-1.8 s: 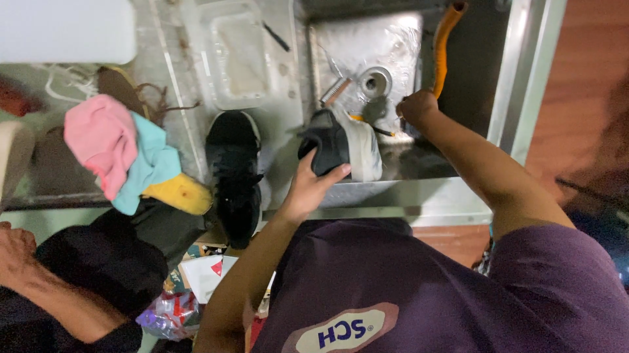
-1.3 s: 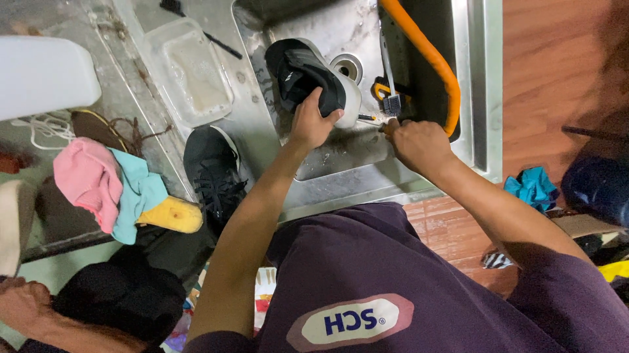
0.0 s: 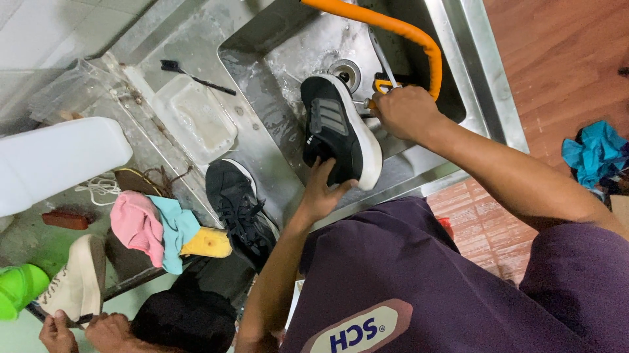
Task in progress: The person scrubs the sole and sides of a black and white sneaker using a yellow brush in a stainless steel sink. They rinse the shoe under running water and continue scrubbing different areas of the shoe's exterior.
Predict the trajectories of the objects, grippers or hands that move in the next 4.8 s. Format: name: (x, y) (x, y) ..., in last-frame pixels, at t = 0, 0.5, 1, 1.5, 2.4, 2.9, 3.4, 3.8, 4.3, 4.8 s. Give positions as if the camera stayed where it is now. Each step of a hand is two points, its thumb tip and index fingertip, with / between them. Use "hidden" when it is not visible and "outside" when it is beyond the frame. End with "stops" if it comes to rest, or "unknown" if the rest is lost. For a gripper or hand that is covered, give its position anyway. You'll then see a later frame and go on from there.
black sneaker with white-striped sole: (339, 130) (349, 148) (359, 152) (310, 140) (301, 138) (286, 141) (275, 169) (296, 210) (307, 216) (307, 221)
yellow brush with black grip: (355, 119) (355, 119) (355, 119) (355, 119) (355, 119) (355, 119) (355, 119) (355, 119) (355, 119) (342, 103)
orange faucet hose: (413, 33) (412, 18) (412, 5) (409, 19) (401, 55) (416, 49) (389, 45) (359, 31) (318, 14) (318, 14)
left hand: (348, 183)/(340, 165) (360, 209)/(352, 197) (364, 218)/(359, 206) (294, 144)/(291, 132) (257, 143)/(274, 136) (232, 157)/(245, 146) (225, 195)/(237, 181) (256, 243)/(263, 226) (296, 264)/(278, 258) (283, 277)/(271, 281)
right hand: (379, 110)/(384, 105) (380, 94)/(388, 96) (381, 83)/(384, 83) (375, 105)/(384, 101) (342, 144)/(348, 142) (384, 116)/(391, 120) (380, 86)/(380, 90) (358, 120)/(360, 109) (369, 117)/(373, 108) (349, 111)/(358, 109)

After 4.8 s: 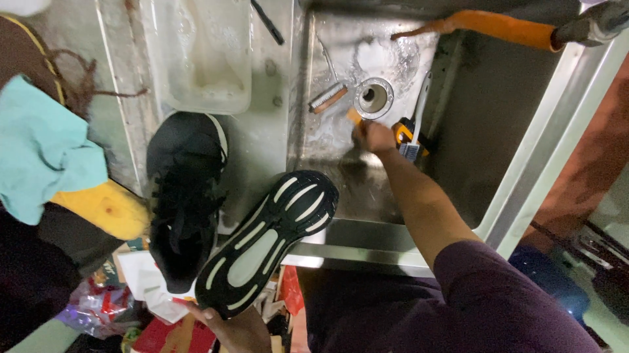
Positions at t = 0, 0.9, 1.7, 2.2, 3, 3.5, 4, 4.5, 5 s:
black sneaker with white-striped sole: (265, 243) (279, 255) (260, 237) (264, 237) (256, 246) (252, 248) (248, 243) (246, 248) (247, 254)
yellow brush with black grip: (359, 123) (393, 82) (389, 91) (383, 77) (216, 59) (312, 218) (307, 215) (313, 213) (360, 206)
left hand: (206, 313)/(178, 298) (262, 317)/(205, 275) (207, 282)/(195, 238) (208, 281)/(202, 241) (205, 277)/(186, 239) (209, 273)/(187, 237) (210, 263)/(189, 231) (209, 269)/(188, 234) (207, 279)/(185, 239)
right hand: (355, 131)/(363, 136) (394, 68)/(384, 74) (389, 83)/(382, 93) (389, 82)/(378, 82) (234, 68)/(236, 69) (321, 244)/(332, 237) (313, 238)/(306, 223) (323, 237)/(315, 224) (367, 232)/(364, 221)

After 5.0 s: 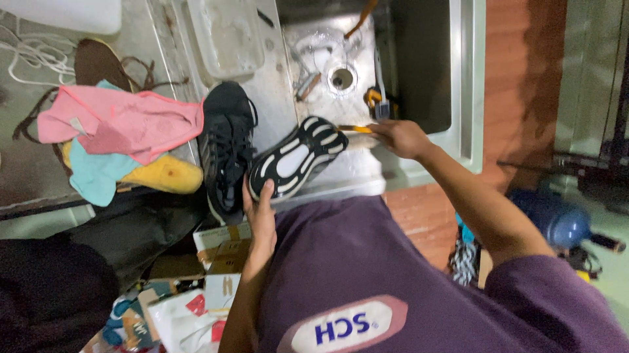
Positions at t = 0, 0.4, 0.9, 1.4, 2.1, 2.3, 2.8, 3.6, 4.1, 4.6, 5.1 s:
black sneaker with white-striped sole: (297, 159) (297, 161) (300, 168) (303, 174) (302, 157) (304, 159) stops
yellow brush with black grip: (363, 129) (371, 121) (352, 111) stops
thin metal pick: hidden hidden (302, 46) (332, 32) (335, 128) (333, 144) (337, 149) (340, 150) (337, 155) stops
left hand: (276, 175)/(248, 168) (267, 189)/(246, 178) unknown
right hand: (374, 134)/(369, 132) (382, 126)/(380, 119) (298, 60)/(302, 59) (340, 33)/(334, 40) (340, 140)/(331, 137) (339, 151)/(330, 146) (348, 152)/(339, 146) (348, 149)/(339, 145) (345, 156)/(335, 151) stops

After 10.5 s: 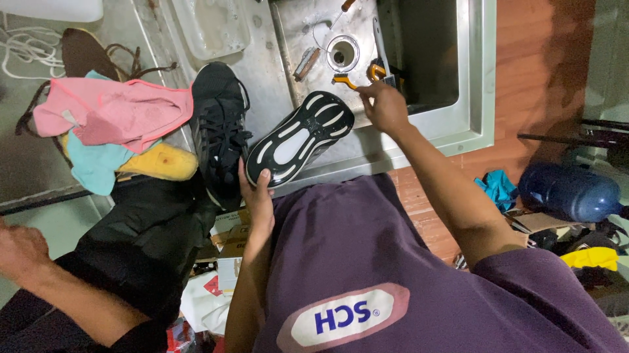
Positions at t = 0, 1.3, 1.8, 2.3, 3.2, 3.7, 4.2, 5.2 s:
black sneaker with white-striped sole: (298, 140) hidden hidden hidden (299, 157) (295, 139) (288, 153) (290, 151)
yellow brush with black grip: (354, 86) (335, 9) (336, 2) (347, 17) (344, 31) (359, 54) (218, 16) (325, 115)
right hand: (363, 98)/(356, 92) (332, 17)/(330, 9) (327, 13)/(326, 6) (347, 11)/(343, 15) (348, 30)/(343, 38) (362, 68)/(364, 60) (234, 4)/(232, 8) (332, 116)/(329, 115)

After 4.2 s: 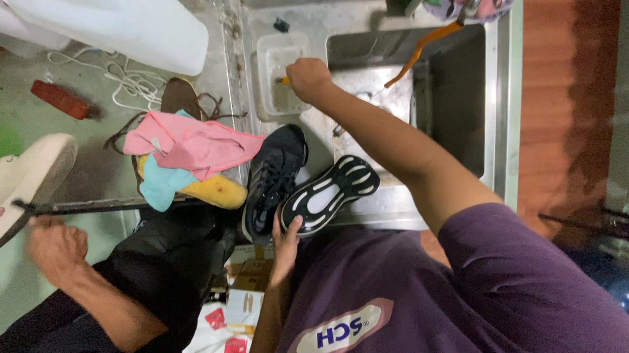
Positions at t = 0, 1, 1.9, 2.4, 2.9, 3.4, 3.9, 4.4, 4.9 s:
yellow brush with black grip: (289, 80) (363, 169) (363, 166) (366, 167) (379, 161) (365, 171) (368, 169) (377, 166) (365, 170)
right hand: (304, 74)/(300, 76) (370, 170)/(366, 169) (370, 171)/(362, 164) (374, 171)/(373, 167) (380, 167)/(378, 163) (370, 173)/(368, 172) (375, 174)/(372, 169) (382, 172)/(375, 168) (373, 175)/(364, 171)

